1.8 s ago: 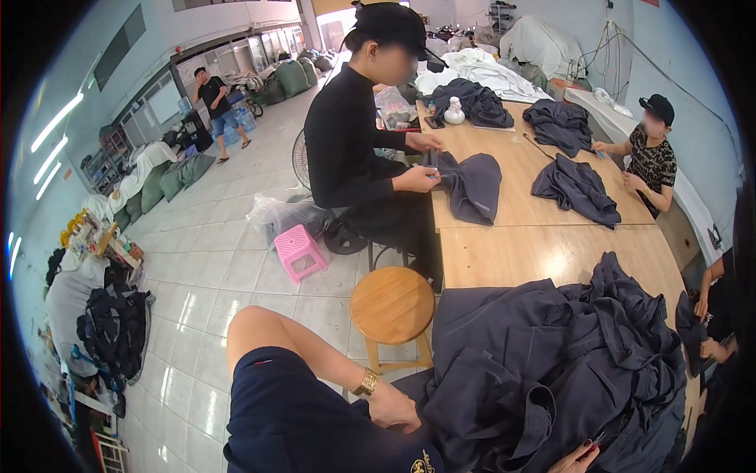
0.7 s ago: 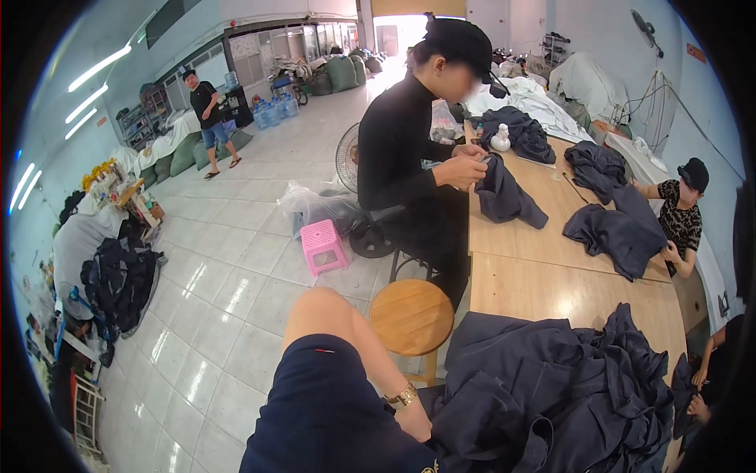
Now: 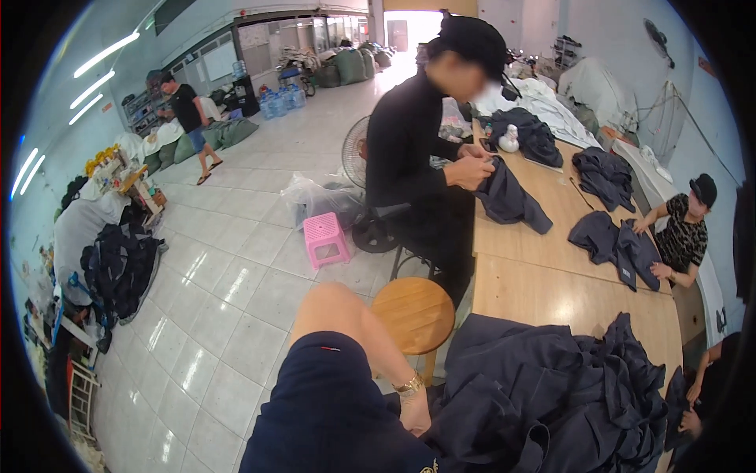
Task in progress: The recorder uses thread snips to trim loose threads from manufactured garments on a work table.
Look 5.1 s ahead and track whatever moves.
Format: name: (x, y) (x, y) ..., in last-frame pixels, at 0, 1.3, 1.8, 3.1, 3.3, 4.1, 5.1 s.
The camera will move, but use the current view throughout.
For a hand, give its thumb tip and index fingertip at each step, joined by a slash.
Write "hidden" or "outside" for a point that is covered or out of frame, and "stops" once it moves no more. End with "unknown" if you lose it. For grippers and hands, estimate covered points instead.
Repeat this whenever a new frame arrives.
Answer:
left hand: (386, 444)/(395, 452) (374, 430)/(386, 438) (379, 432)/(387, 436) (410, 462)/(396, 453) (407, 459)/(396, 450) (406, 460)/(393, 444) (420, 464)/(408, 444)

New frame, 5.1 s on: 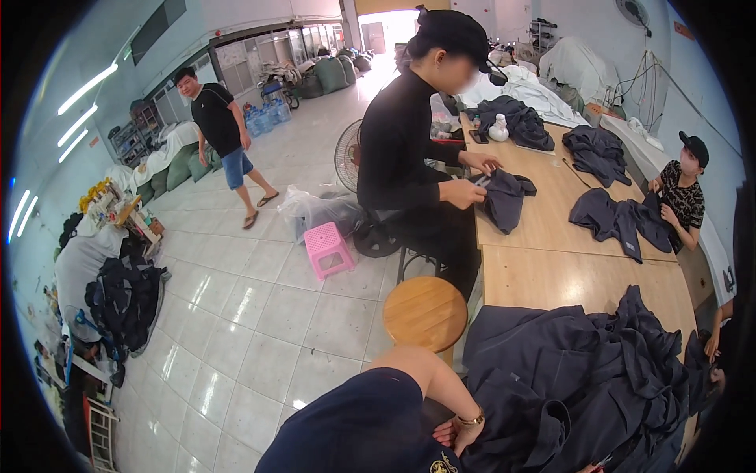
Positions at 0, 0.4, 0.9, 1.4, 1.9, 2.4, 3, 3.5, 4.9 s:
red-handled thread snips: (604, 464) (595, 472) (567, 465) outside outside outside outside outside outside
dark gray pants with elastic band: (529, 438) (529, 438) (524, 443) (531, 448) outside outside outside outside outside
left hand: (448, 463)/(434, 445) (450, 468)/(427, 449) (537, 398)/(509, 417) (552, 401)/(555, 404) (547, 444)/(550, 437) outside (565, 441)/(565, 432) (531, 461)/outside (551, 449)/(553, 458)
right hand: (597, 463)/(598, 466) (591, 472)/(596, 472) (560, 453)/(557, 458) (551, 468)/(553, 462) outside outside outside outside outside

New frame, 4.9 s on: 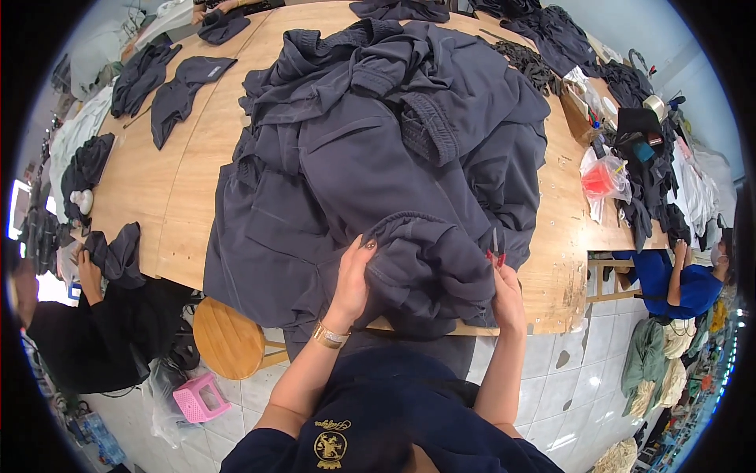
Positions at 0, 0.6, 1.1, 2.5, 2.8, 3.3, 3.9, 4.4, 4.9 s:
red-handled thread snips: (495, 252) (501, 237) (512, 268) (587, 191) (579, 183) (429, 166) (415, 173) stops
dark gray pants with elastic band: (425, 272) (418, 258) (420, 263) (472, 284) (518, 286) (395, 230) (395, 238) stops
left hand: (367, 243)/(387, 233) (377, 254)/(362, 229) (364, 233)/(370, 206) (325, 269)/(331, 260) unknown
right hand: (489, 264)/(474, 259) (500, 247)/(501, 218) (493, 263)/(488, 248) (566, 189)/(545, 214) (559, 180)/(537, 215) (419, 170)/(426, 169) (410, 180)/(422, 171) stops

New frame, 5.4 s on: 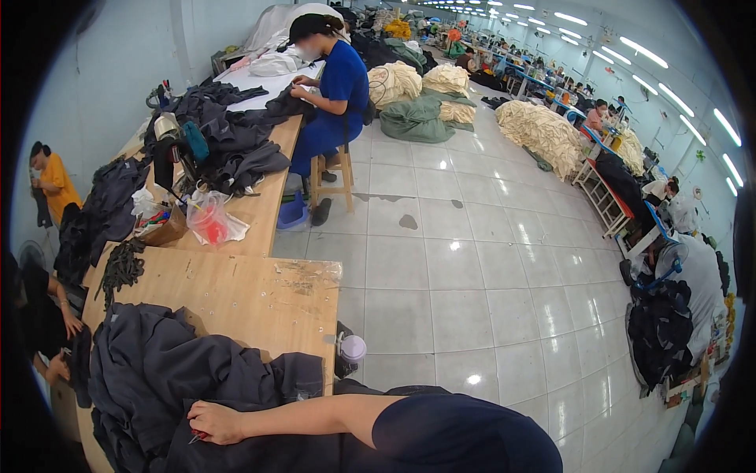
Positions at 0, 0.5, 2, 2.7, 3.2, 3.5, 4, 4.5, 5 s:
red-handled thread snips: (197, 435) hidden (211, 355) (230, 397) (242, 402) (239, 426) (244, 436) (247, 434) (236, 423)
left hand: outside outside (206, 404)/(187, 399) (227, 437)/(196, 440) (233, 444)/(214, 440) (233, 445)/(212, 440) stops
right hand: (203, 440)/(194, 428) (202, 411)/(200, 408) (205, 368)/(207, 374) (230, 422)/(231, 423) (236, 420)/(231, 417) (247, 437)/(251, 425) (250, 447)/(254, 432) (255, 444)/(255, 430) (243, 434)/(247, 422)

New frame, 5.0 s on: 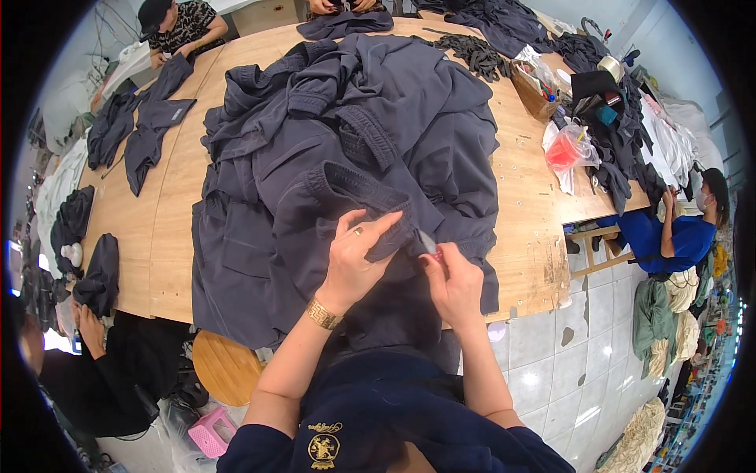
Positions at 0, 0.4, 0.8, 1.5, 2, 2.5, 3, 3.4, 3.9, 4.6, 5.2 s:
red-handled thread snips: (431, 247) (450, 247) (434, 249) (441, 255) (413, 268) (410, 197) (481, 185) (464, 276) (408, 233) (424, 234) (404, 233)
dark gray pants with elastic band: (387, 284) (373, 265) (374, 277) (373, 273) (356, 272) (358, 268) (343, 237) (333, 240) (335, 244) (308, 242) (296, 245)
left hand: (394, 245)/(399, 215) (357, 223)/(354, 197) (342, 258)/(361, 234) (361, 275)/(357, 263) (336, 252)/(317, 213) (334, 244)/(311, 202) (287, 167)/(272, 146) (399, 324)/(396, 307) (327, 178)/(324, 175) (347, 280)/(358, 300) (279, 268)/(297, 254)
right hand: (421, 258)/(435, 259) (435, 253)/(451, 254) (408, 270)/(420, 261) (409, 278)/(429, 268) (384, 289)/(407, 281) (381, 213)/(396, 211) (449, 198)/(462, 193) (444, 287)/(456, 282) (379, 264)/(399, 246) (374, 248)/(400, 244) (365, 249)/(393, 244)

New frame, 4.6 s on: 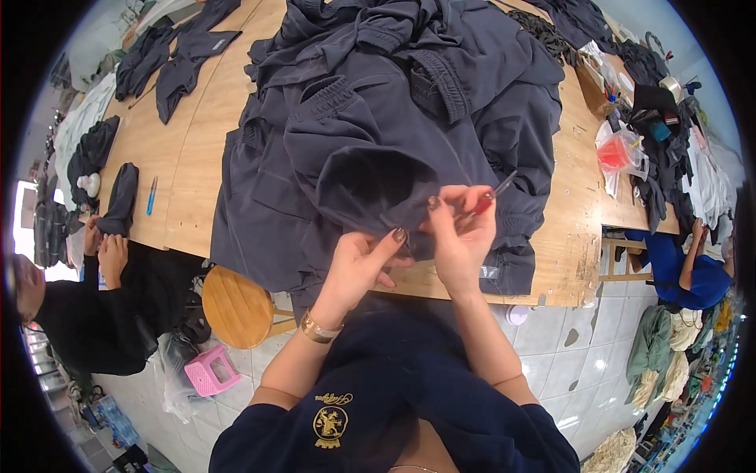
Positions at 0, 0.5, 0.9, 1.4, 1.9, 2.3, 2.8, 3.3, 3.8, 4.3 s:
red-handled thread snips: (489, 197) (463, 192) (447, 190) (420, 200) (426, 210) (413, 225) (411, 224) (420, 221) (413, 224) (412, 222)
dark gray pants with elastic band: (360, 183) (348, 184) stops
left hand: (395, 231)/(400, 255) (324, 207)/(347, 195) (321, 201)/(340, 191) (368, 218)/(349, 190) (367, 218)/(344, 190) (370, 221)/(344, 190) (376, 224)/(349, 194) (369, 219)/(345, 190) (372, 219)/(348, 191) (379, 223)/(351, 191)
right hand: (434, 202)/(462, 203) (424, 201)/(454, 202) (420, 200)/(436, 201) (401, 211)/(412, 203) (416, 225)/(439, 226) (407, 237)/(427, 230) (409, 232)/(426, 229) (410, 233)/(432, 227) (400, 237)/(428, 228) (402, 235)/(428, 230)

